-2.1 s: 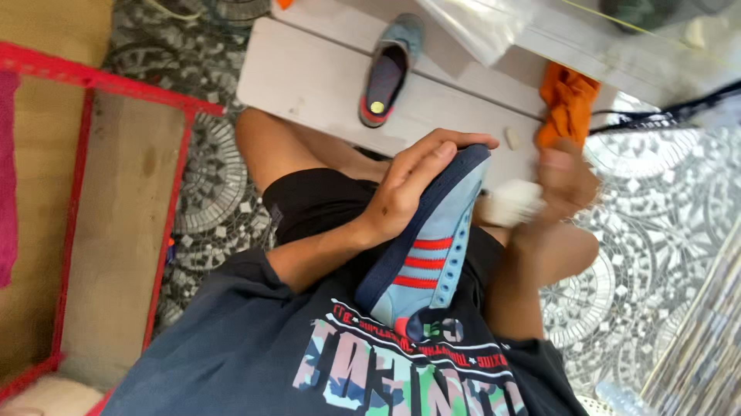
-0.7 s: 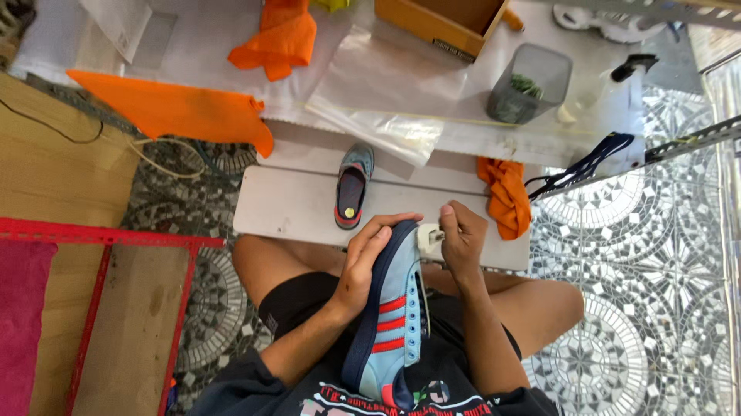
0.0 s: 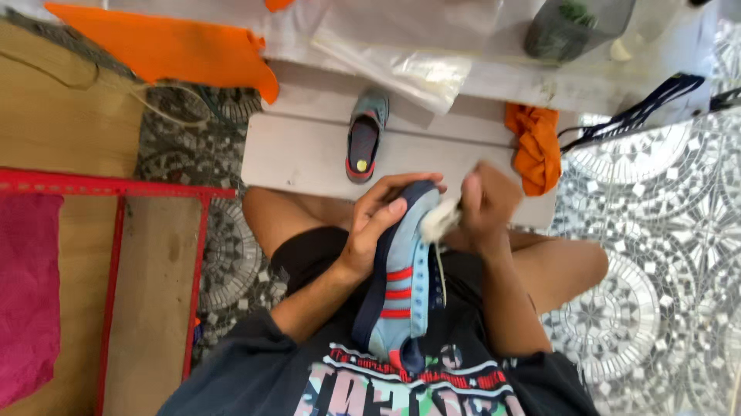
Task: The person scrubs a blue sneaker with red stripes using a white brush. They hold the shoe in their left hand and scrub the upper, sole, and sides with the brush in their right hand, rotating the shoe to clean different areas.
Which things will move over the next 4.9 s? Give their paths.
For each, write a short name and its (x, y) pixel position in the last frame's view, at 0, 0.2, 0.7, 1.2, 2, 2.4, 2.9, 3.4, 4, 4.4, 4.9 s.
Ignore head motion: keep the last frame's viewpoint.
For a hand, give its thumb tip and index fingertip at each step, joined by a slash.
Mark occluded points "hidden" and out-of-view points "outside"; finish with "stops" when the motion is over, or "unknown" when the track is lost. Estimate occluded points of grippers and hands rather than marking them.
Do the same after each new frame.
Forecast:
light blue sneaker with red stripes: (401, 281) (394, 281) (395, 277) (392, 278) (406, 279) (417, 275) (390, 268) (390, 275) (395, 271) stops
white brush with black handle: (447, 216) (484, 206) (459, 239) (416, 267) (486, 221) (495, 202) (449, 199) (448, 181) (427, 219) (435, 220) (465, 158)
left hand: (404, 207)/(431, 177) (391, 202)/(419, 176) (377, 185)/(417, 176) (363, 179)/(420, 176) (390, 195)/(443, 184) (425, 226)/(447, 186) (388, 192)/(416, 169) (376, 202)/(415, 176) (367, 183)/(424, 172) (375, 196)/(415, 173) (377, 184)/(428, 176)
right hand: (470, 178)/(470, 205) (504, 169)/(495, 196) (478, 188)/(494, 217) (418, 223)/(453, 240) (510, 178)/(527, 214) (521, 167)/(528, 203) (454, 218)/(464, 199) (451, 193)/(459, 183) (432, 226)/(443, 211) (438, 228)/(453, 214) (466, 167)/(481, 163)

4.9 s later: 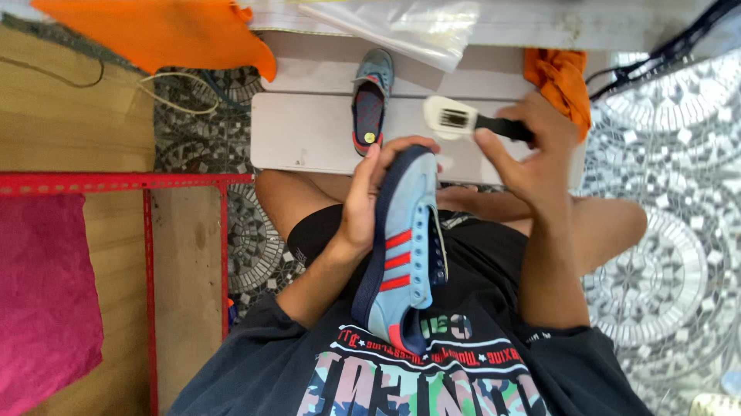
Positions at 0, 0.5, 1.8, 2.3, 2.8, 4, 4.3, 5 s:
light blue sneaker with red stripes: (402, 248) (394, 254) (401, 261) (393, 260) (396, 266) (362, 244) (382, 251) (381, 251)
white brush with black handle: (472, 121) (484, 176) (452, 156) (482, 168) (551, 96) (459, 136) (441, 130) (447, 245)
left hand: (376, 158)/(432, 146) (358, 152)/(413, 156) (381, 153)/(438, 169) (356, 161)/(437, 160) (432, 231)/(430, 163) (387, 201)/(427, 184) (395, 187)/(437, 201) (387, 197)/(417, 209)
right hand: (474, 132)/(491, 126) (488, 189)/(499, 178) (466, 136)/(473, 130) (504, 151)/(504, 139) (564, 101)/(561, 96) (475, 138)/(479, 160) (458, 137)/(458, 166) (457, 252)/(470, 238)

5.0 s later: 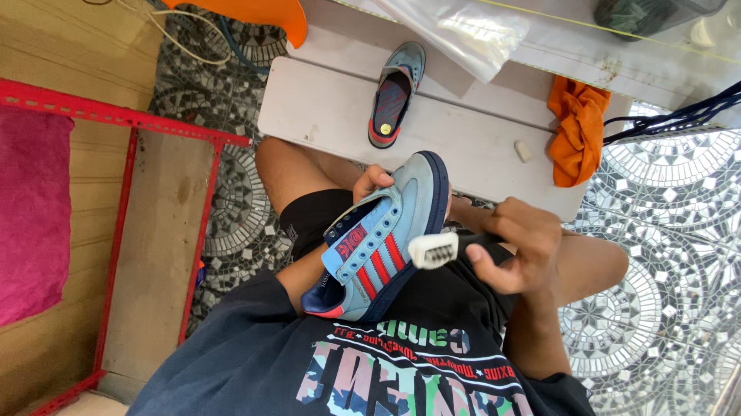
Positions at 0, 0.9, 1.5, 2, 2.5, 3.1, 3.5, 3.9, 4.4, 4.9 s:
light blue sneaker with red stripes: (380, 239) (356, 160) (373, 188) (398, 224) (386, 202) (402, 219) (406, 219) (402, 217) (404, 210) (397, 202)
white brush with black handle: (456, 246) (398, 258) (447, 221) (460, 198) (421, 235) (446, 184) (444, 157) (450, 171) (452, 206) (449, 219)
left hand: (396, 187)/(424, 205) (350, 103)/(392, 91) (353, 156)/(373, 143) (400, 195)/(394, 174) (377, 142)/(385, 162) (395, 178)/(395, 169) (403, 176)/(401, 169) (407, 182)/(398, 165) (410, 153)/(413, 164) (396, 145)/(401, 155)
right hand: (466, 255)/(479, 243) (410, 259)/(429, 252) (458, 229)/(468, 222) (478, 188)/(495, 169) (439, 225)/(450, 211) (473, 126)/(502, 159) (469, 101)/(500, 135) (494, 116)/(523, 158) (491, 156)/(498, 190) (484, 182)/(488, 216)

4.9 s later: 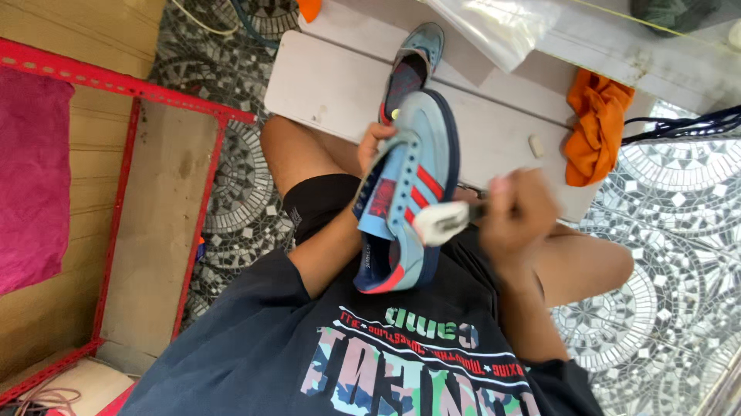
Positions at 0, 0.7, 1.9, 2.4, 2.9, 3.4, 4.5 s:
light blue sneaker with red stripes: (408, 194) (400, 201) (398, 192) (424, 193) (399, 165) (427, 111) (429, 125)
white brush with black handle: (462, 216) (468, 154) (441, 237) (455, 182) (460, 160) (494, 129) (510, 119)
left hand: (411, 135)/(416, 145) (398, 138)/(405, 145) (397, 133)/(408, 134) (420, 140)/(415, 131) (371, 118)/(377, 123) (349, 86)/(363, 62) (433, 156)/(440, 157)
right hand: (502, 181)/(502, 216) (512, 122)/(521, 160) (463, 196)/(490, 220) (485, 146)/(498, 181) (481, 182)/(453, 205) (446, 182)/(477, 188) (460, 172)/(503, 178)

